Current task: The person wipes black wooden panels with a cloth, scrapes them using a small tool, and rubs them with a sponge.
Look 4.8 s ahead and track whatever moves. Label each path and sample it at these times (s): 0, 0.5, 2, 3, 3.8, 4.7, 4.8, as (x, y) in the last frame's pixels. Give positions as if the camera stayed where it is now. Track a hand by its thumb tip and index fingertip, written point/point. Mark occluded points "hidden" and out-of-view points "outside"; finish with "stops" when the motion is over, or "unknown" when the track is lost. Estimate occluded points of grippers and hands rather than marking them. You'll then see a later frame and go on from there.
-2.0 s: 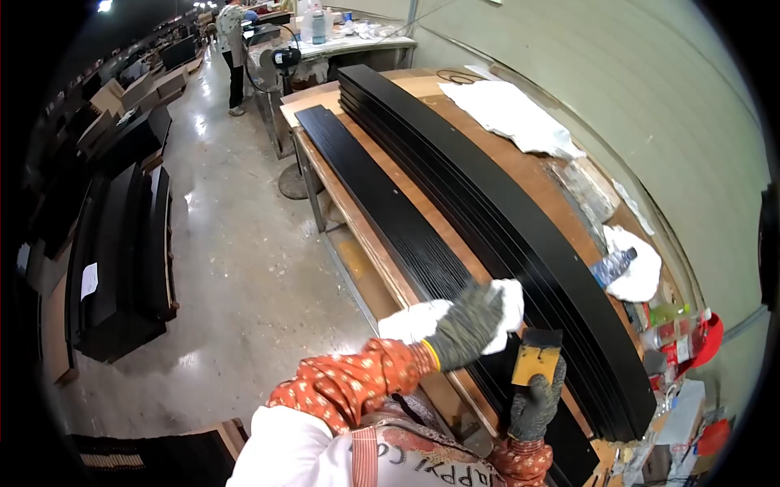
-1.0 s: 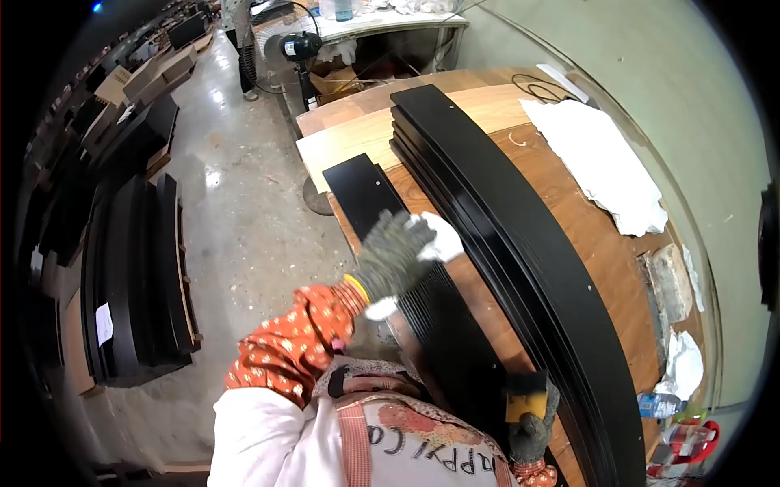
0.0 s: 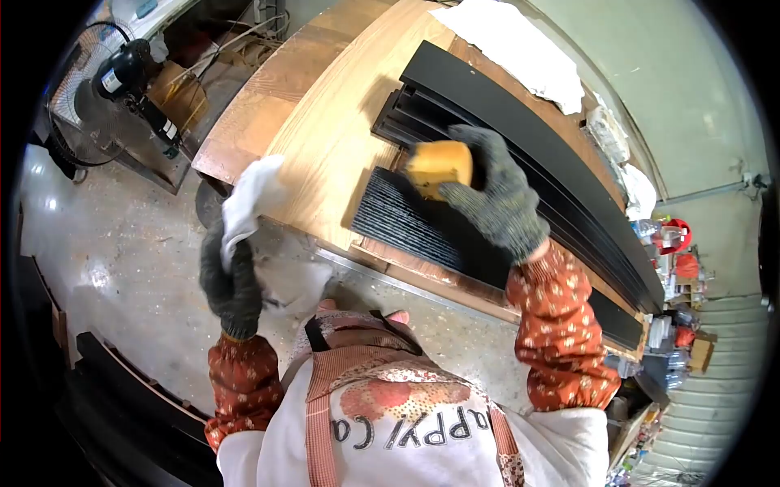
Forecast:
white wiping cloth: (247, 213) (195, 299) (280, 259) (552, 282) (417, 278) (483, 256) (507, 256)
yellow brush-like scraper tool: (436, 168) (382, 138) (460, 299) (595, 390) (608, 378) (615, 379) (615, 381)
left hand: (240, 244)/(220, 219) (192, 321)/(175, 308) (268, 297)/(256, 268) (549, 314)/(566, 298) (414, 321)/(420, 295) (496, 275)/(486, 253) (515, 278)/(512, 259)
right hand: (442, 186)/(457, 133) (387, 147)/(381, 112) (444, 323)/(460, 287) (586, 397)/(609, 394) (610, 386)/(620, 380) (620, 387)/(623, 383) (618, 388)/(623, 385)

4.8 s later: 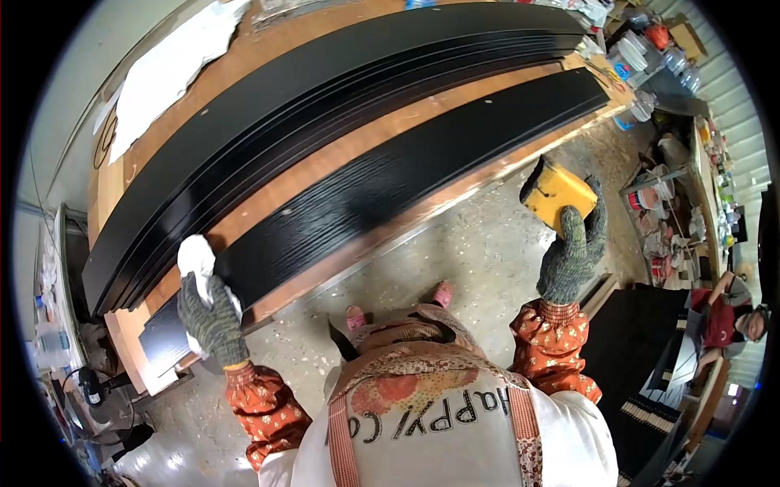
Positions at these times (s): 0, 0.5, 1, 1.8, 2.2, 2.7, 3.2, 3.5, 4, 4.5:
white wiping cloth: (199, 270) (326, 102) (455, 81) (435, 90) (573, 98) (553, 44) stops
yellow brush-like scraper tool: (557, 195) (598, 221) (612, 212) (602, 66) (607, 68) (606, 61) (580, 63) (574, 67) (578, 74) (579, 63)
long black wooden panel: (390, 180) (390, 180) (390, 180) (390, 180) (390, 180) (390, 180) (394, 108) (419, 100) (436, 87) (431, 82)
left hand: (212, 281)/(190, 276) (348, 112)/(331, 96) (484, 92)/(477, 74) (437, 67)/(429, 51) (574, 82)/(571, 73) (567, 38)/(558, 24) (510, 82)/(493, 43) (526, 81)/(515, 48) (537, 79)/(529, 48) (540, 75)/(528, 46)
right hand: (572, 207)/(589, 183) (607, 228)/(622, 224) (621, 216)/(632, 214) (614, 67)/(613, 63) (618, 68)/(614, 64) (617, 62)/(613, 57) (588, 68)/(585, 58) (580, 75)/(580, 61) (582, 82)/(584, 72) (579, 71)/(582, 58)

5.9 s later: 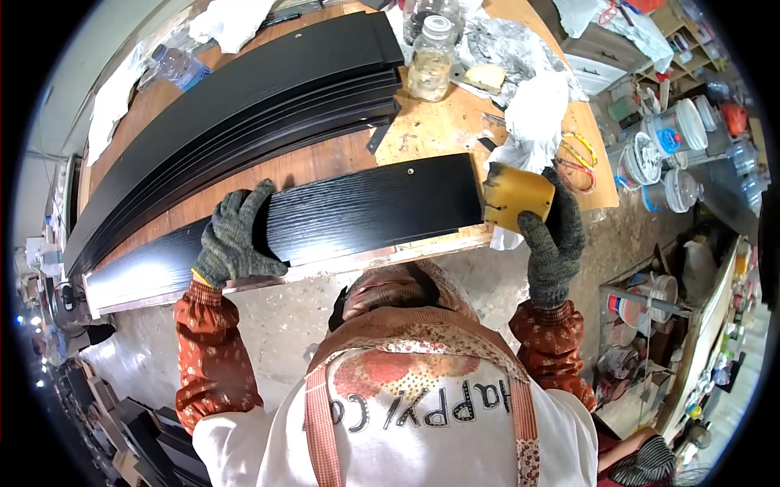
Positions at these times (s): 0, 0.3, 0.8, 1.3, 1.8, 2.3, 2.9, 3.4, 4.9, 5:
yellow brush-like scraper tool: (516, 197) (529, 177) (478, 118) (316, 157) (310, 161) (300, 163) (319, 216) (310, 192) (333, 221) (319, 206)
long black wooden panel: (262, 234) (260, 218) (258, 224) (258, 227) (259, 225) (262, 227) (270, 228) (270, 226) (277, 223) (273, 220)
left hand: (279, 267)/(266, 185) (275, 260)/(259, 181) (274, 264)/(245, 187) (269, 260)/(237, 195) (270, 257)/(235, 196) (270, 256)/(235, 195) (274, 258)/(238, 197) (271, 255)/(235, 202) stops
right hand: (522, 215)/(548, 176) (536, 193)/(564, 155) (479, 127)/(493, 76) (332, 158)/(296, 135) (316, 163)/(298, 145) (314, 165)/(285, 140) (345, 219)/(305, 184) (329, 213)/(288, 161) (339, 231)/(315, 180) (332, 220)/(312, 166)

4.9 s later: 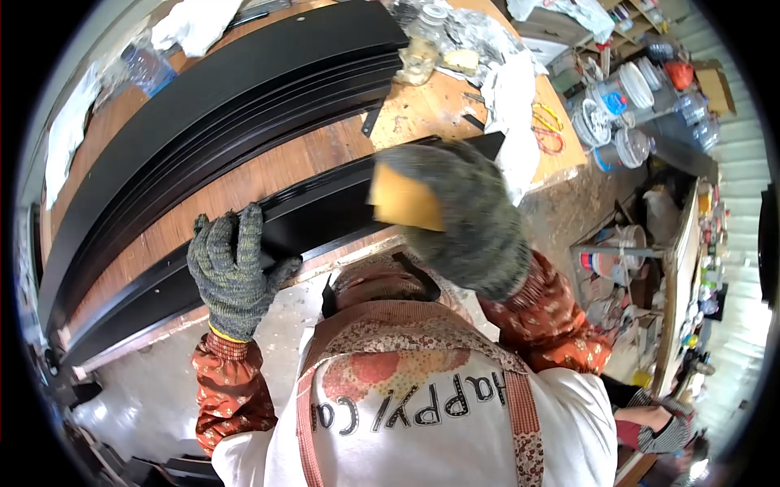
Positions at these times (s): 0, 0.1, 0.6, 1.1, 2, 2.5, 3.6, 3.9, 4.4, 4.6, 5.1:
yellow brush-like scraper tool: (402, 198) (370, 190) (366, 182) (384, 162) (559, 152) (522, 168) (146, 354) (126, 357) (106, 345) (112, 350) (98, 409)
long black wooden panel: (266, 234) (258, 232) (243, 238) (241, 237) (241, 236) (212, 273) (169, 261) (169, 261) (169, 261) (169, 261) (212, 271)
left hand: (291, 256)/(254, 207) (295, 257)/(256, 207) (297, 254)/(256, 205) (295, 258)/(254, 206) (322, 270)/(274, 193) (333, 312)/(297, 284) (216, 434)/(198, 430) (140, 404)/(110, 384) (109, 364)/(92, 344) (96, 376)/(71, 341) (107, 390)/(84, 371)
right hand: (399, 210)/(392, 156) (379, 204)/(364, 149) (381, 191)/(375, 139) (392, 170)/(395, 132) (540, 157)/(563, 136) (508, 183)/(526, 133) (146, 369)/(133, 323) (129, 370)/(116, 332) (98, 356)/(102, 319) (109, 360)/(113, 332) (99, 414)/(91, 397)

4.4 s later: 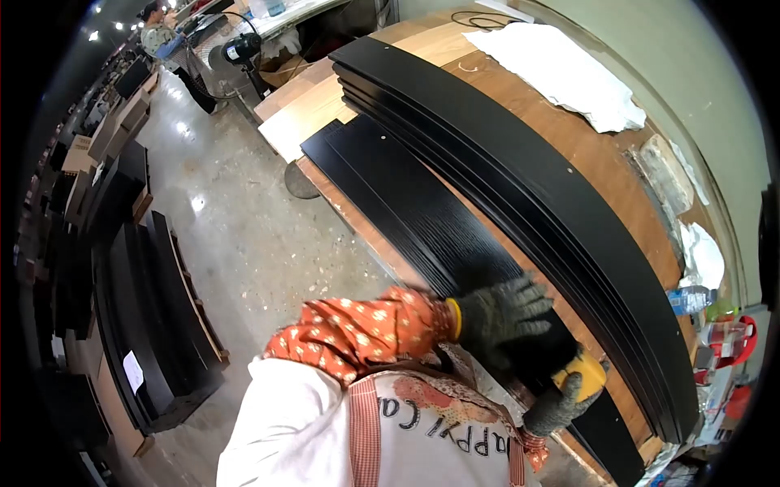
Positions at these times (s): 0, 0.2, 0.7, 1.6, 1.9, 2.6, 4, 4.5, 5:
yellow brush-like scraper tool: (580, 374) (573, 381) (436, 331) (494, 408) (582, 480) outside outside outside outside
long black wooden panel: (469, 250) (469, 250) (504, 328) (540, 332) (533, 327) (542, 333) (536, 338) hidden hidden
left hand: (517, 345)/(547, 319) (435, 269)/(483, 210) (393, 275)/(443, 246) (441, 332)/(505, 329) (440, 340)/(501, 329) (433, 335)/(498, 318) (465, 333)/(512, 320) unknown
right hand: (579, 375)/(600, 364) (563, 379)/(583, 373) (409, 320)/(468, 323) (487, 406)/(520, 403) (579, 472)/(599, 485) outside outside outside outside

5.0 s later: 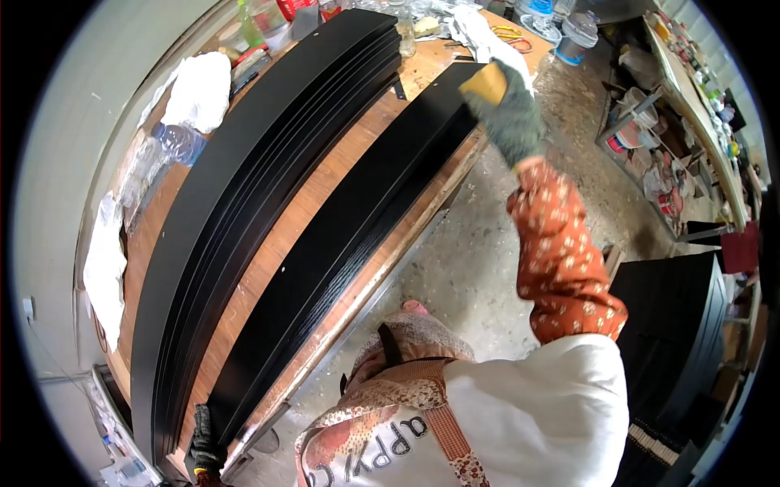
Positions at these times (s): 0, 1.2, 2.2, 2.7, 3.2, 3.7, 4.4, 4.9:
yellow brush-like scraper tool: (483, 84) (245, 424) (291, 457) (247, 427) outside outside outside (180, 480)
long black wooden panel: hidden (272, 325) (252, 356) (239, 397) stops
right hand: (463, 96)/(497, 66) (240, 429)/(234, 407) (285, 460)/(289, 448) (240, 430)/(244, 415) outside outside outside (187, 482)/(171, 476)

